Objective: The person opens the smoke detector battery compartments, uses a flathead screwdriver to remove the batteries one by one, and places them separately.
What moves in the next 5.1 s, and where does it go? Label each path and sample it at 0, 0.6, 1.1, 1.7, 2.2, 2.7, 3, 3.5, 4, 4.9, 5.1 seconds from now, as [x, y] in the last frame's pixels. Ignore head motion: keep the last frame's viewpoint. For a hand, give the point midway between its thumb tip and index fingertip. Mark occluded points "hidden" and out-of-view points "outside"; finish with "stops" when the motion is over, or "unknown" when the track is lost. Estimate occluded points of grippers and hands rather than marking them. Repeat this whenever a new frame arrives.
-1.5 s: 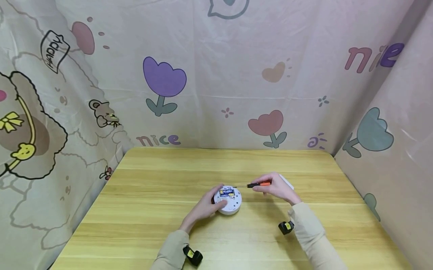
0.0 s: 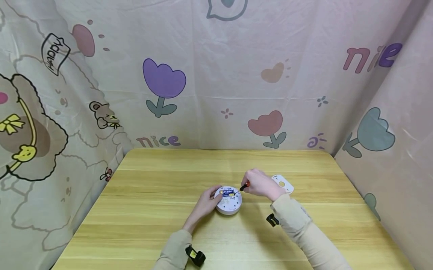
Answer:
orange and black screwdriver: [245, 186] [242, 188] [247, 187] [252, 189] [254, 192] [256, 192] [257, 193] stops
left hand: [217, 192] [218, 193] [218, 193] [217, 193] [218, 193] [219, 193] [221, 196] [224, 200] stops
right hand: [241, 191] [237, 191] [243, 189] [249, 192] [251, 193] [253, 195] [254, 196] [255, 196] stops

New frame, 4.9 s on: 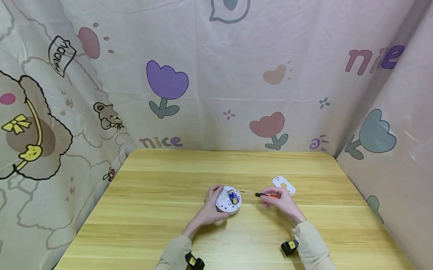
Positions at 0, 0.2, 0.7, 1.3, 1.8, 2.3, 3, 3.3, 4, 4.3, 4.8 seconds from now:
orange and black screwdriver: [261, 195] [261, 195] [261, 195] [261, 195] [262, 196] [262, 196] [260, 198] [258, 196] [252, 195] [250, 195] [256, 193]
blue and yellow battery: [233, 196] [234, 197] [235, 200] [233, 203] stops
right hand: [258, 199] [258, 199] [258, 199] [258, 199] [259, 200] [259, 200] [256, 203] [255, 201] [249, 199] [249, 199] [254, 198]

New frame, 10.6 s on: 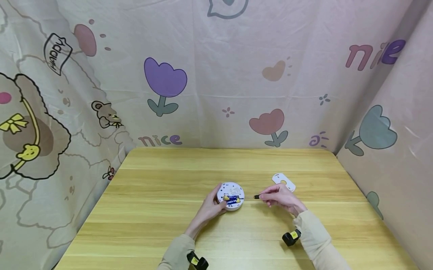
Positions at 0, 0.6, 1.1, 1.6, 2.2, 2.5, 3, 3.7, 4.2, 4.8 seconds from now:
orange and black screwdriver: [258, 197] [259, 197] [260, 198] [260, 196] [263, 190] [263, 189] [263, 189] [259, 191] [259, 191] [254, 186]
right hand: [257, 199] [258, 200] [259, 200] [259, 200] [259, 194] [261, 192] [261, 192] [258, 195] [256, 193] [239, 203]

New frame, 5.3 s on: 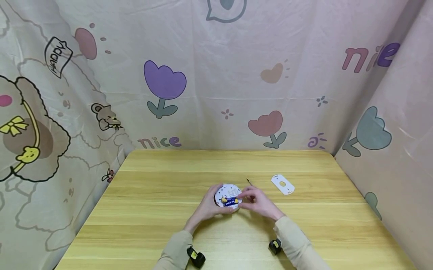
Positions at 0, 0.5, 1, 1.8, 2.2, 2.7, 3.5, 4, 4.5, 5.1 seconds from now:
blue and yellow battery: [231, 202] [231, 203] [231, 203] [233, 203] [237, 201] [243, 195] [257, 186] stops
right hand: [233, 205] [231, 205] [232, 205] [234, 204] [238, 202] [245, 197] [258, 188] [260, 190] stops

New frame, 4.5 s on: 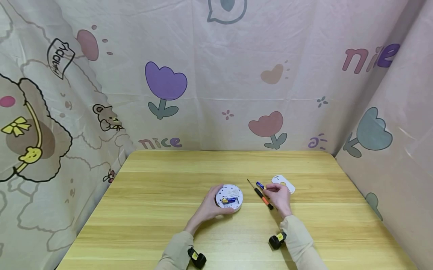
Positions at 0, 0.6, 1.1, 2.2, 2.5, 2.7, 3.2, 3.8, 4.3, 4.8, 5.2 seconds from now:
blue and yellow battery: [229, 200] [229, 200] [229, 200] [229, 200] [230, 200] [230, 201] [229, 200] [229, 199] [229, 197] [230, 194] [232, 190]
right hand: [262, 191] [262, 193] [261, 191] [232, 201] [229, 203] [228, 203] [226, 204] [226, 205] [226, 202] [227, 198] [229, 192]

